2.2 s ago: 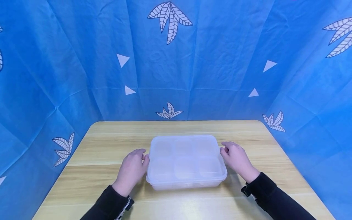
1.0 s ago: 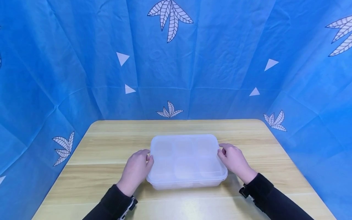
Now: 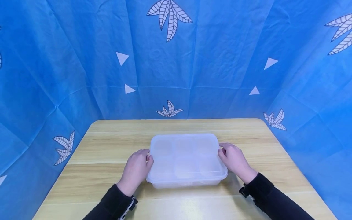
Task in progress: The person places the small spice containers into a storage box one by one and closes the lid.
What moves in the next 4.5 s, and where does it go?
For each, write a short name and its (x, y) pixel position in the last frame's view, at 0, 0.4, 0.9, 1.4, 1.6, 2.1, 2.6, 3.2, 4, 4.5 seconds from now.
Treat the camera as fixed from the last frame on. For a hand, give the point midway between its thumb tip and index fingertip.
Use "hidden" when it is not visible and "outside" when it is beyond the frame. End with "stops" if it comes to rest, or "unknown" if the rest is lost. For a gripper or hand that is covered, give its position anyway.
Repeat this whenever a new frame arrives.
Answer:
left hand: (145, 158) (146, 159) (146, 159) (146, 158) (146, 157) (146, 154) (146, 150) stops

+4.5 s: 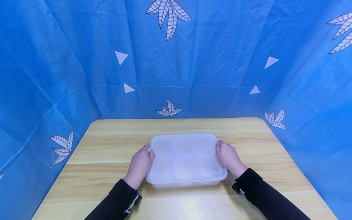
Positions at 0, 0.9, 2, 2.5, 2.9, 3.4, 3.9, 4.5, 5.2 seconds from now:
left hand: (147, 148) (146, 148) (146, 160) (146, 169) (147, 171) (145, 167) (146, 160) (145, 152) (148, 144)
right hand: (213, 144) (213, 143) (213, 136) (208, 134) (206, 135) (208, 137) (213, 139) (217, 144) (220, 153)

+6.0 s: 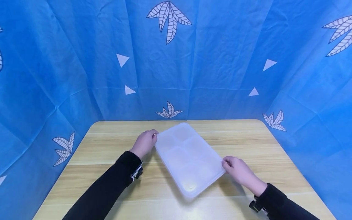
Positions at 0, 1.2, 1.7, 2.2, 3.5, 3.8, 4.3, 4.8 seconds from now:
left hand: (153, 135) (164, 126) (166, 125) (166, 125) (156, 146) (158, 148) (161, 147) (161, 147)
right hand: (218, 165) (210, 174) (208, 175) (208, 175) (204, 145) (203, 142) stops

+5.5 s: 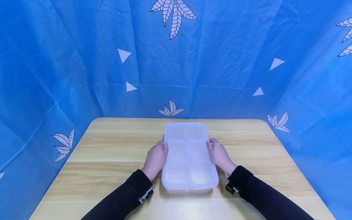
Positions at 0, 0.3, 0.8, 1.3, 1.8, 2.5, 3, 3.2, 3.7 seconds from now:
left hand: (162, 147) (162, 146) (160, 148) (161, 164) (163, 172) (160, 168) (153, 159) (152, 156) (149, 148)
right hand: (204, 142) (204, 142) (204, 139) (201, 126) (198, 123) (202, 125) (211, 130) (213, 134) (217, 143)

